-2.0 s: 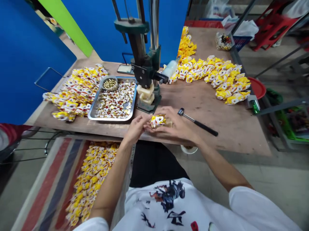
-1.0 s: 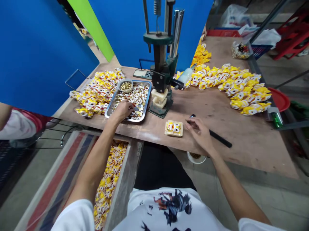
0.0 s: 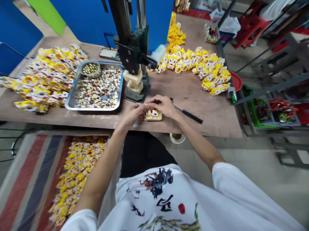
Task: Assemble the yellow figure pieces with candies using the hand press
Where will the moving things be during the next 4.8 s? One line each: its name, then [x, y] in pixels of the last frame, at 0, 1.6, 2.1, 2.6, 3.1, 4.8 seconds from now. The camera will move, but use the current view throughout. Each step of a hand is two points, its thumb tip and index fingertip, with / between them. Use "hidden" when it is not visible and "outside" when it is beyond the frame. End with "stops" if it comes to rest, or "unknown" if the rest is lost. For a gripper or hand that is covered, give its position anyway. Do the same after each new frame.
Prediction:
small black-handled hammer: [186, 113] [173, 109] [185, 104] stops
yellow and white toy figure: [153, 114] [153, 115] [152, 110] outside hidden hidden
yellow and white toy figure: hidden hidden [204, 85] [192, 88] [170, 97] hidden
left hand: [150, 107]/[146, 111] [149, 109]/[144, 110] [152, 115]/[147, 106] outside outside/[15, 91] unknown
right hand: [148, 106]/[148, 106] [170, 111]/[164, 104] [197, 89]/[197, 86] [189, 88]/[190, 82] [177, 94]/[176, 91] unknown

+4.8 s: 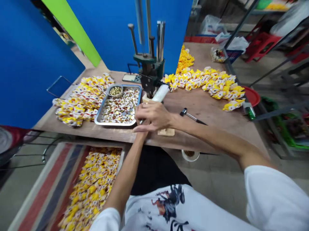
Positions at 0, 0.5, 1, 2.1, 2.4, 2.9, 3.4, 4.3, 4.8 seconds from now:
small black-handled hammer: [194, 118] [194, 118] [194, 118] [194, 118] [194, 118] [194, 118] [194, 118] [198, 121] [199, 128]
yellow and white toy figure: hidden [161, 122] [168, 127] [167, 127] [167, 128] [167, 127] [168, 127] [166, 127] [88, 110]
yellow and white toy figure: [231, 106] [231, 106] [231, 106] [231, 106] [231, 106] [231, 106] [231, 106] [231, 106] [213, 105]

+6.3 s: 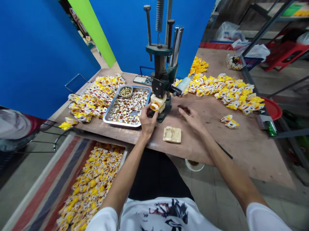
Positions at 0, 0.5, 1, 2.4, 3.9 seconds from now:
yellow and white toy figure: [154, 107] [156, 108] [154, 106] [171, 134] [173, 133]
left hand: [158, 110]/[152, 104] [160, 111]/[154, 107] [158, 109]/[151, 106] [129, 114]/[127, 113] [171, 128]/[165, 131]

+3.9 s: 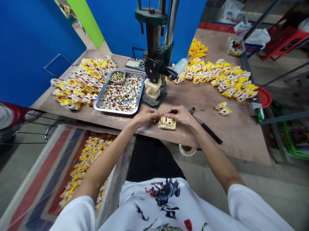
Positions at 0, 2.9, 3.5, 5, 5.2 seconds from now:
yellow and white toy figure: [223, 108] [218, 109] [152, 106] [148, 95] [157, 111]
right hand: [164, 116]/[164, 116] [216, 108]/[218, 105] [166, 111]/[166, 96] outside/[198, 18] [169, 104]/[174, 88]

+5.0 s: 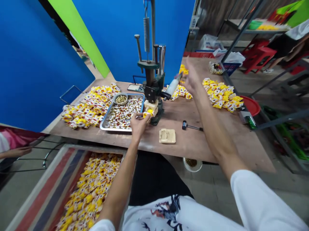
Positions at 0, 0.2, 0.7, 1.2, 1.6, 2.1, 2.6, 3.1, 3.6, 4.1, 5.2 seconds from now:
small black-handled hammer: [198, 128] [198, 128] [198, 128] [198, 128] [198, 128] [198, 128] [198, 128] [201, 129] [191, 130] [199, 129] [199, 130]
yellow and white toy figure: [148, 113] [157, 127] [167, 135] [167, 135] [167, 135] [167, 135] [167, 135] [168, 135] [167, 135] [167, 135] [66, 110]
left hand: [150, 115]/[144, 115] [152, 124]/[153, 127] [156, 127]/[152, 128] [130, 117]/[131, 118] [158, 132]/[154, 131] [164, 130]/[162, 131] [162, 130]/[161, 131] [164, 130]/[161, 132] [165, 130]/[161, 132] [163, 139]/[165, 130] [83, 106]/[70, 109]
right hand: [192, 45]/[180, 58] [167, 120]/[169, 106] [166, 139]/[166, 130] [178, 130]/[178, 128] [163, 130]/[161, 126] [164, 130]/[165, 131] [163, 129]/[164, 130] [192, 129]/[194, 128] [185, 130]/[178, 123] [185, 127]/[182, 121] [176, 106]/[177, 100]

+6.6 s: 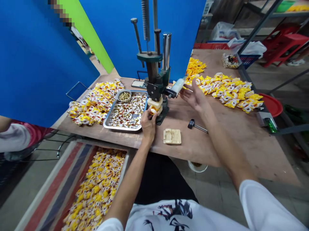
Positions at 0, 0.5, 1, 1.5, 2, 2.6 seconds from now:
hand press lever with translucent sleeve: [178, 87] [166, 104] [180, 83] [188, 97] stops
yellow and white toy figure: [154, 110] [154, 111] [153, 112] [158, 117] [171, 135] [173, 137]
right hand: [189, 78]/[183, 87] [134, 149]/[149, 140] [204, 22]/[196, 32] [199, 73]/[199, 81] [176, 141]/[174, 128] [180, 136]/[178, 127]

